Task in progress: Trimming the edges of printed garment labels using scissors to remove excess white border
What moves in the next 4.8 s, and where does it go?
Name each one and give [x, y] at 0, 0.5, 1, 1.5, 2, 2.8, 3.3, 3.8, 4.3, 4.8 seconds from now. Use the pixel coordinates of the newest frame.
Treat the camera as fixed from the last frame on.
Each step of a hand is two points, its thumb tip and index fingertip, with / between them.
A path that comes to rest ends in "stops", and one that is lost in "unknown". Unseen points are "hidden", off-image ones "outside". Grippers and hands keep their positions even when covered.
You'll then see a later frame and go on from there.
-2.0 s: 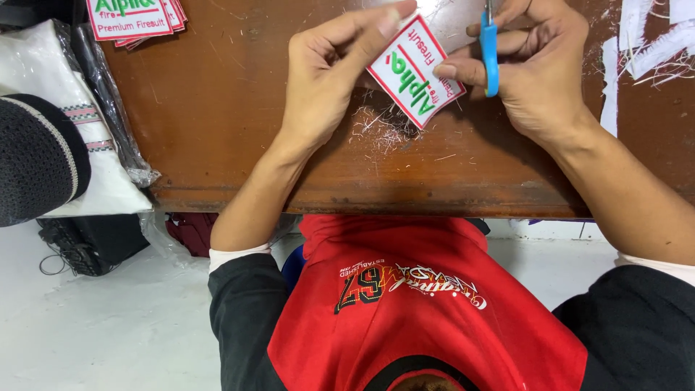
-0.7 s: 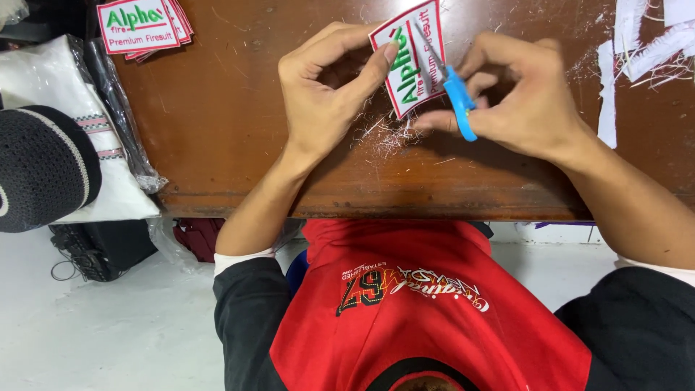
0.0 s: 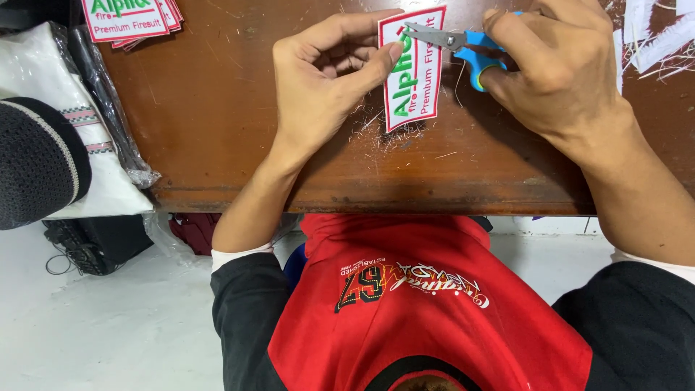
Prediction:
white Alpha label with red border: [412, 68] [410, 73] [409, 74] [407, 63] [414, 40] [414, 35] [416, 40] [430, 27] [439, 26] [420, 34]
blue-handled scissors: [465, 45] [464, 45] [465, 44] [482, 38] [449, 79] [449, 74] [444, 77] [442, 84] [441, 83] [449, 76]
left hand: [400, 49]/[395, 18] [398, 49]/[393, 21] [397, 49]/[394, 23] [393, 41]/[386, 19] [393, 39]/[390, 9] [389, 35]/[392, 12] [392, 37]/[389, 15] [399, 38]/[396, 16] [403, 45]/[396, 20] [389, 37]/[386, 13]
right hand: [509, 51]/[497, 28] [514, 42]/[505, 35] [509, 22]/[502, 26] [476, 55]/[501, 37] [435, 138]/[461, 108] [436, 136]/[461, 105] [431, 134]/[458, 103] [441, 141]/[427, 107] [433, 136]/[450, 100] [420, 135]/[458, 91]

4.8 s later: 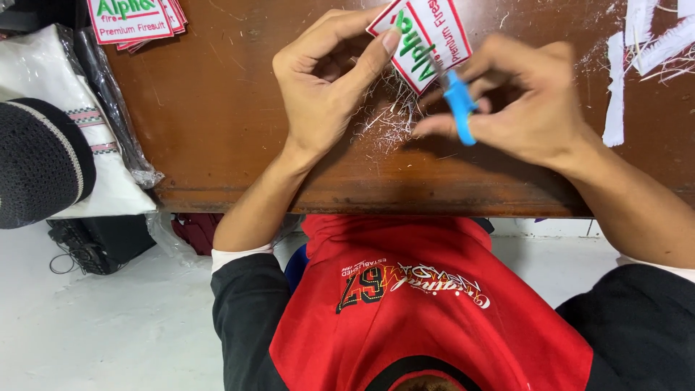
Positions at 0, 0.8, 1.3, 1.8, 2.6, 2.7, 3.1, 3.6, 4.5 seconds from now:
white Alpha label with red border: [421, 37] [415, 43] [426, 60] [422, 32] [417, 25] [419, 25] [425, 40] [424, 41] [429, 52]
blue-handled scissors: [451, 78] [460, 53] [532, 19] [450, 94] [449, 88] [448, 86] [457, 79] [449, 84] [531, 24]
left hand: [391, 40]/[388, 15] [397, 41]/[396, 19] [409, 46]/[409, 21] [395, 44]/[393, 22] [395, 44]/[398, 26] [396, 43]/[395, 25] [396, 42]/[395, 20] [398, 43]/[395, 24] [401, 43]/[367, 7]
right hand: [421, 136]/[460, 93] [485, 74]/[491, 46] [462, 49]/[513, 22] [437, 156]/[462, 123] [437, 152]/[463, 118] [435, 148]/[461, 114] [441, 144]/[473, 105] [436, 146]/[465, 115] [460, 55]/[524, 18]

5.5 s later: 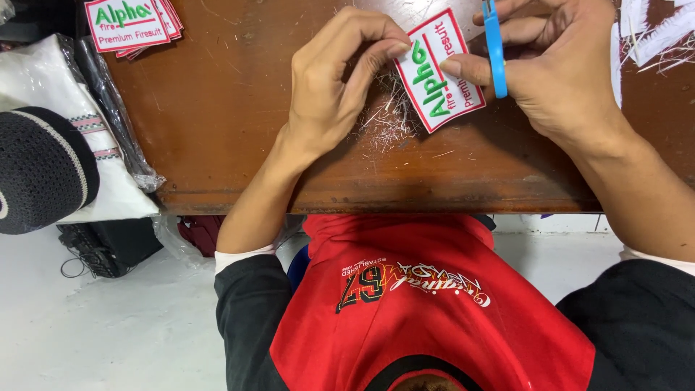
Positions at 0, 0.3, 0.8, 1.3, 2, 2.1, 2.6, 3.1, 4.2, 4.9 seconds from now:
white Alpha label with red border: [440, 71] [442, 70] [440, 76] [428, 79] [426, 86] [425, 86] [424, 87] [425, 81] [437, 64] [393, 79]
blue-handled scissors: [491, 22] [492, 22] [486, 22] [486, 60] [468, 62] [467, 63] [467, 66] [478, 54] [500, 12] [491, 19]
left hand: [395, 39]/[399, 44] [407, 49]/[404, 23] [398, 44]/[401, 51] [393, 40]/[398, 53] [397, 43]/[400, 58] [396, 43]/[399, 57] [397, 45]/[400, 59] [391, 40]/[391, 55] [410, 63]/[403, 44] [407, 54]/[401, 13]
right hand: [444, 66]/[489, 22] [445, 64]/[492, 20] [444, 65]/[493, 18] [480, 99]/[504, 43] [514, 56]/[521, 54] [512, 61]/[514, 53] [512, 62]/[507, 51] [531, 58]/[513, 38] [444, 58]/[484, 34] [438, 67]/[484, 39]

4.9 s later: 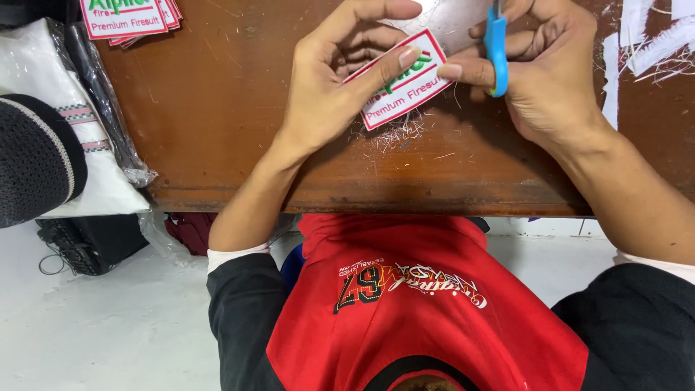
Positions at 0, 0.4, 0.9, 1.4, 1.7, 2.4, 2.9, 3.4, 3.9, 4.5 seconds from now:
white Alpha label with red border: [397, 79] [388, 64] [376, 65] [373, 69] [371, 68] [369, 63] [369, 62] [370, 62] [370, 59] [382, 63]
blue-handled scissors: [496, 24] [497, 29] [478, 46] [479, 45] [476, 46] [477, 44] [478, 41] [478, 41] [492, 33] [470, 43]
left hand: [415, 55]/[410, 13] [413, 62]/[413, 27] [398, 62]/[404, 18] [395, 61]/[402, 26] [396, 57]/[402, 24] [391, 54]/[397, 17] [390, 52]/[396, 16] [393, 53]/[397, 18] [392, 52]/[396, 17] [394, 48]/[393, 9]
right hand: [442, 69]/[488, 43] [457, 75]/[502, 33] [530, 38]/[509, 20] [525, 12]/[520, 30] [514, 2]/[525, 33] outside/[534, 35] outside/[537, 38] [532, 1]/[538, 38] [533, 12]/[528, 16] [443, 61]/[495, 33]

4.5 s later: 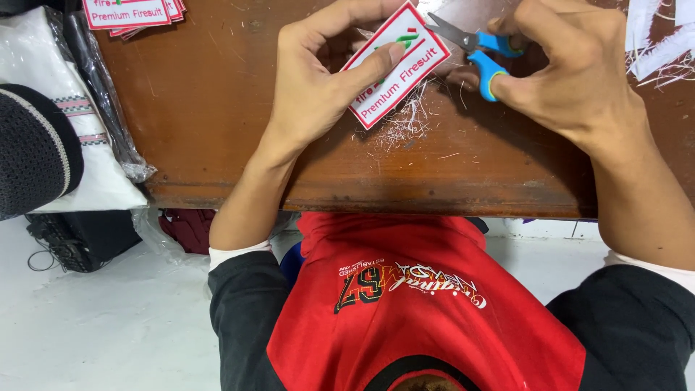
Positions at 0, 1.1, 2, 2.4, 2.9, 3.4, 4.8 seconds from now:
white Alpha label with red border: [391, 64] [392, 76] [393, 75] [393, 75] [392, 77] [390, 74] [398, 94]
blue-handled scissors: [477, 47] [460, 66] [459, 66] [459, 64] [457, 67] [460, 66] [524, 16]
left hand: [404, 49]/[404, 11] [407, 48]/[402, 24] [406, 49]/[403, 23] [407, 50]/[404, 24] [406, 49]/[405, 25] [405, 48]/[404, 24] [421, 77]/[417, 32]
right hand: [448, 64]/[502, 38] [443, 115]/[483, 85] [441, 120]/[481, 86] [439, 118]/[481, 86] [439, 123]/[479, 88] [442, 125]/[481, 88] [460, 41]/[499, 30]

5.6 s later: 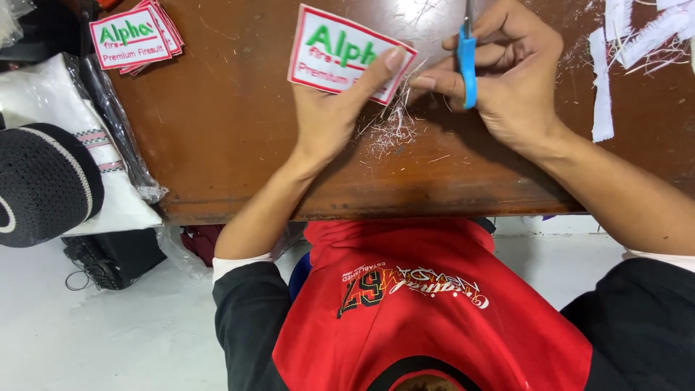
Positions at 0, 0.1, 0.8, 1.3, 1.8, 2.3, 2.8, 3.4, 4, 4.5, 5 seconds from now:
white Alpha label with red border: [351, 54] [335, 48] [320, 43] [320, 43] [323, 42] stops
blue-handled scissors: [466, 39] [457, 46] [441, 62] [446, 58] [441, 62] [442, 73] stops
left hand: [398, 58]/[382, 69] [381, 50]/[366, 65] [369, 49]/[355, 59] [370, 47]/[364, 61] [372, 48]/[361, 67] [376, 53]/[355, 83] [374, 55]/[360, 89] [377, 55]/[365, 89] [379, 56]/[368, 88] [382, 56]/[367, 93] [378, 54]/[347, 97]
right hand: [419, 82]/[468, 47] [423, 100]/[463, 58] [451, 66]/[467, 52] [455, 68]/[471, 49] [424, 84]/[475, 57] [431, 128]/[464, 91] [434, 134]/[465, 99] [428, 131]/[459, 96] stops

